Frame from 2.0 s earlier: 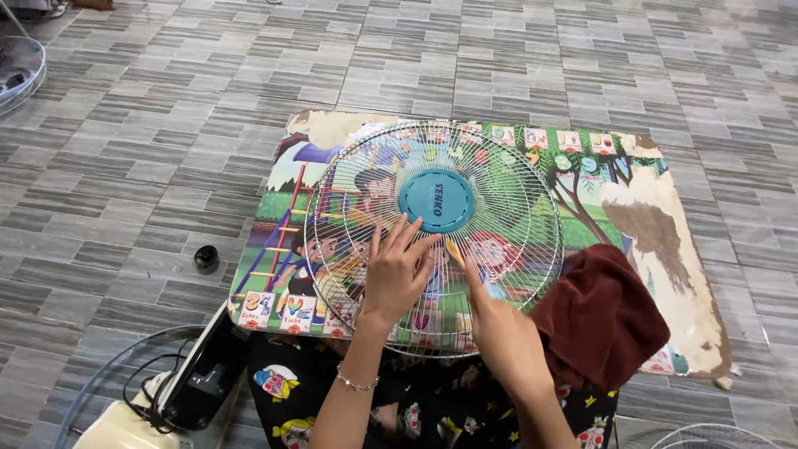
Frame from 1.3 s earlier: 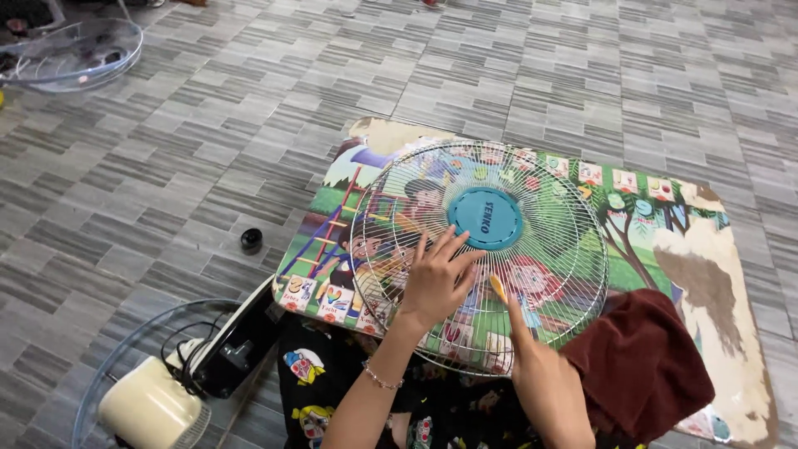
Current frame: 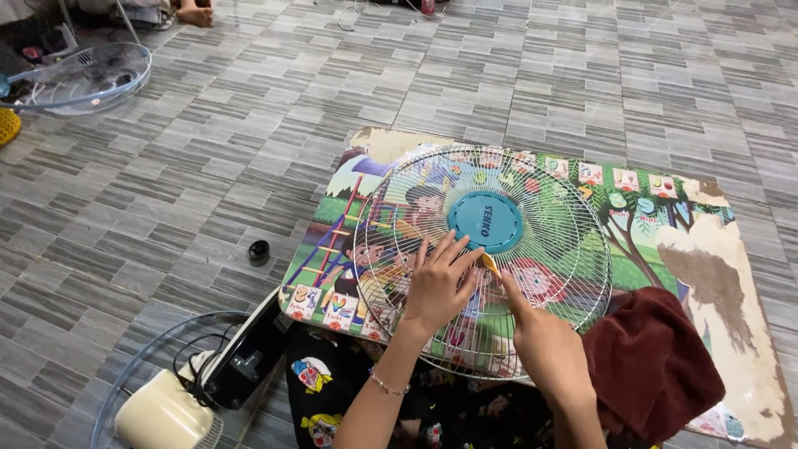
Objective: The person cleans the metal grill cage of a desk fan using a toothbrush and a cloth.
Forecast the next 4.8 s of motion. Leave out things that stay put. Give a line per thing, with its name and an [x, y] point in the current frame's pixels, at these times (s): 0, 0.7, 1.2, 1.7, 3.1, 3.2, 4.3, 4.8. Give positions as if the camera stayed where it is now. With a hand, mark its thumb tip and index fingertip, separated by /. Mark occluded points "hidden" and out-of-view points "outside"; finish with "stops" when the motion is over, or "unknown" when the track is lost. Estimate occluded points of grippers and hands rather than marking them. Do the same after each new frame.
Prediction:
yellow and white toothbrush: [497, 274] [503, 286] [501, 322] [498, 288] [488, 278] [486, 305] [493, 290] [483, 317]
right hand: [526, 329]/[508, 276] [526, 329]/[513, 281] [527, 377]/[516, 317] [519, 346]/[512, 285] [494, 334]/[497, 280] [494, 350]/[495, 294] [519, 340]/[496, 283] [514, 362]/[496, 306]

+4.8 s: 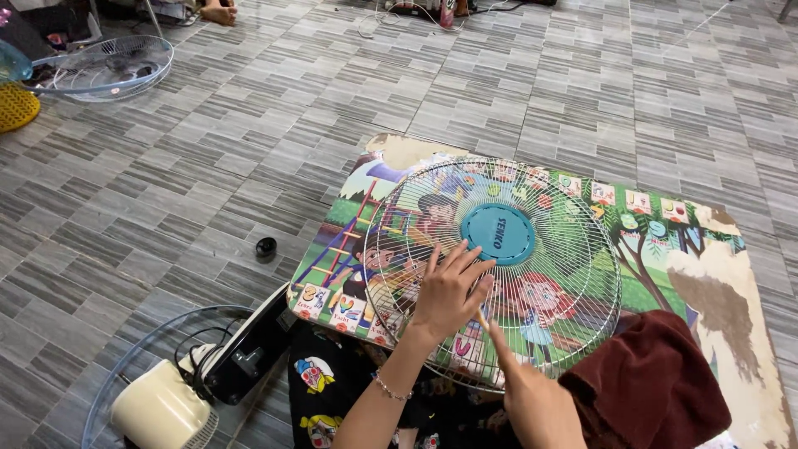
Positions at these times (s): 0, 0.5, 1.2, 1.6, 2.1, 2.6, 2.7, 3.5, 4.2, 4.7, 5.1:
yellow and white toothbrush: [489, 329] [525, 283] [527, 269] [569, 325] [544, 286] [536, 285] [531, 276] [527, 274] [524, 277] [567, 292] [555, 317]
left hand: [491, 280]/[490, 262] [499, 292]/[499, 269] [509, 318]/[507, 266] [510, 315]/[510, 269] [512, 316]/[505, 267] stops
right hand: [517, 378]/[503, 319] [537, 329]/[535, 287] [535, 308]/[534, 270] [567, 362]/[576, 321] [554, 339]/[553, 289] [553, 335]/[547, 287] [549, 324]/[541, 280] [546, 331]/[538, 278] [536, 329]/[532, 279] [571, 343]/[576, 295] [569, 371]/[569, 312]

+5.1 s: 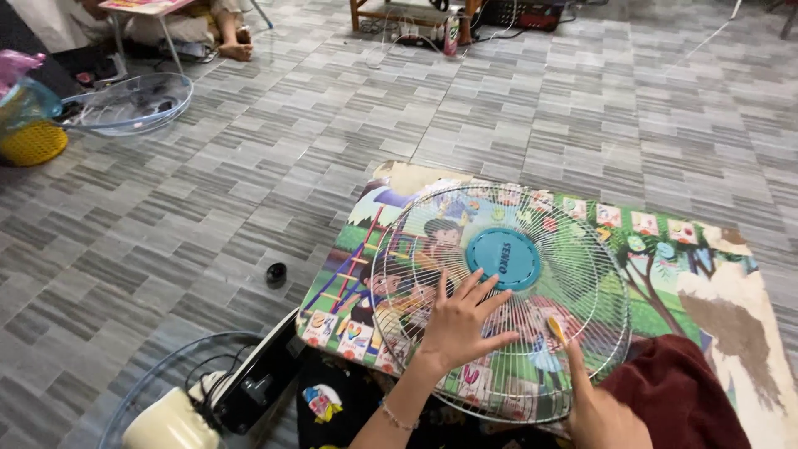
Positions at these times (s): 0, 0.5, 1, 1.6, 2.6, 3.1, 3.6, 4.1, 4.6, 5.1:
yellow and white toothbrush: [565, 342] [548, 318] [540, 299] [546, 276] [533, 275] [532, 264] [536, 273] [535, 272] stops
left hand: [519, 341]/[510, 294] [519, 342]/[510, 295] [521, 348]/[505, 281] outside [604, 380]/[612, 376] [617, 421]/[621, 413] [618, 432]/[617, 405] [608, 437]/[613, 414] outside/[622, 435] outside/[604, 429]
right hand: [581, 399]/[578, 338] [567, 380]/[566, 323] [564, 361]/[559, 300] [563, 322]/[559, 276] [560, 307]/[579, 293] [551, 315]/[544, 274] [546, 315]/[545, 271] [546, 318]/[546, 273] [544, 319]/[549, 271] [538, 319]/[545, 272]

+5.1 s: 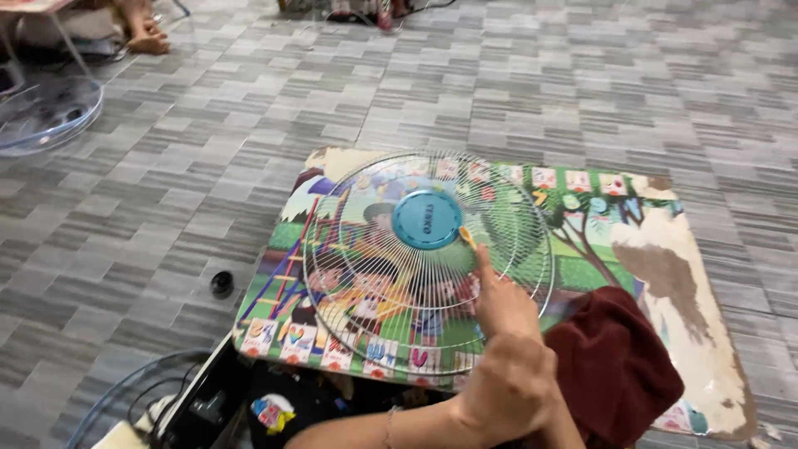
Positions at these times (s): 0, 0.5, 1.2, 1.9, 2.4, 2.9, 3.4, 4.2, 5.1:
yellow and white toothbrush: [474, 247] [479, 246] [485, 238] [489, 247] [524, 275] [512, 287] [471, 268] [516, 285] [495, 252]
left hand: [556, 421]/[553, 394] [551, 396]/[543, 362] [557, 420]/[563, 409] [553, 421]/[545, 403] [487, 328]/[477, 300] [462, 322]/[446, 278] [460, 326]/[445, 281] stops
right hand: [487, 294]/[489, 246] [497, 299]/[489, 247] [492, 288]/[493, 239] [496, 283]/[499, 246] [526, 320]/[528, 272] [524, 337]/[521, 282] [502, 313]/[481, 262] [526, 333]/[518, 278] [517, 305]/[510, 254]

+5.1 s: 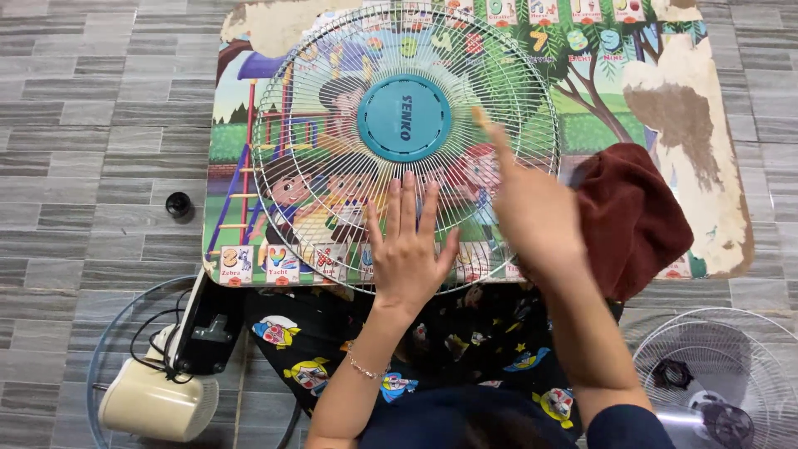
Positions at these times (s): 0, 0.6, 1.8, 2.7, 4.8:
yellow and white toothbrush: [487, 127] [508, 108] [453, 132] [406, 353] [436, 330]
left hand: [456, 230]/[434, 181] [457, 230]/[433, 182] [456, 232]/[435, 188] [406, 343]/[403, 314] [450, 310]/[455, 323]
right hand: [518, 191]/[507, 127] [516, 158]/[518, 107] [470, 183]/[462, 122] [464, 360]/[438, 328] unknown

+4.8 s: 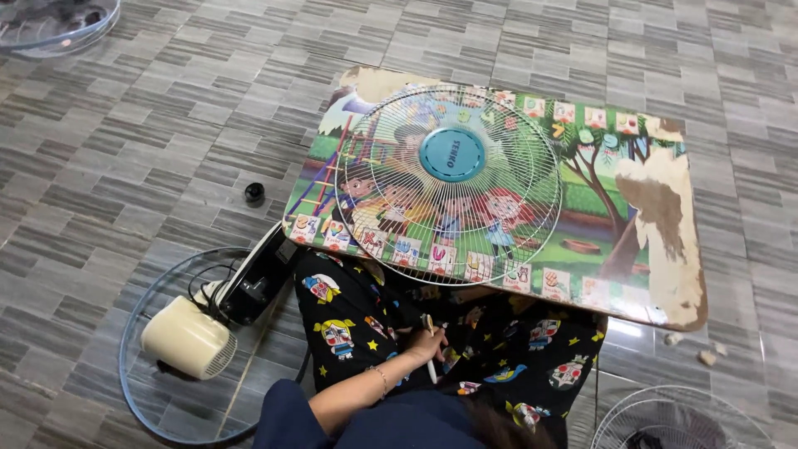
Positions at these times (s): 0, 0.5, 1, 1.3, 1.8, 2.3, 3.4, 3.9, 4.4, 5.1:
yellow and white toothbrush: [430, 345] [430, 346] [432, 345] [430, 345] [418, 342] [492, 299] [524, 296] [518, 295] [520, 196] [517, 173]
maroon cloth: hidden hidden hidden [704, 257] [623, 233] stops
left hand: [447, 329]/[449, 343] [448, 333]/[447, 347] [449, 336]/[447, 350] [444, 337]/[440, 350] [437, 332]/[436, 346] [466, 300]/[471, 287] [530, 373]/[531, 375] [543, 281]/[542, 246] [489, 218]/[480, 179] [489, 218]/[477, 180]

